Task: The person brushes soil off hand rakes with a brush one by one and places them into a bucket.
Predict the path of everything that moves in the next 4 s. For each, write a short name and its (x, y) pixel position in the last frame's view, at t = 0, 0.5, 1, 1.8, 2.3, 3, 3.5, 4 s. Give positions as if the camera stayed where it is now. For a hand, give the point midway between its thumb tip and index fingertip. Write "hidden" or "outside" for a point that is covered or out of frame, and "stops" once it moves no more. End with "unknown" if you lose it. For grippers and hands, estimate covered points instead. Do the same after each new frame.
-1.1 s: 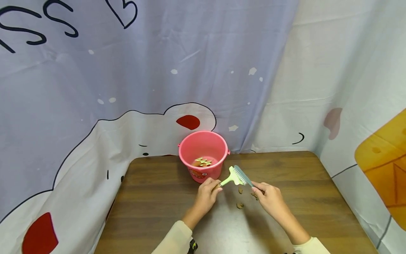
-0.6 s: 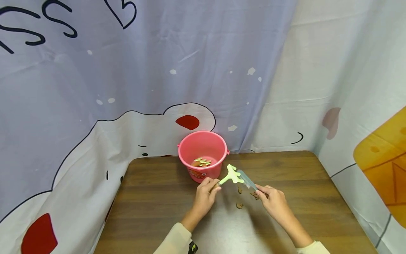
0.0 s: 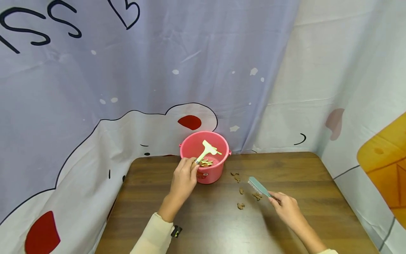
light green hand rake: (208, 150) (199, 144) (203, 146) (208, 158) stops
teal cleaning brush: (262, 189) (268, 188) (268, 187) (270, 187) (270, 189) (272, 186) (275, 186) (274, 194)
left hand: (198, 162) (192, 158) (198, 158) (202, 158) (205, 158) (203, 151) (202, 168) (197, 187)
right hand: (268, 195) (274, 194) (274, 194) (276, 193) (277, 195) (279, 192) (280, 192) (279, 199)

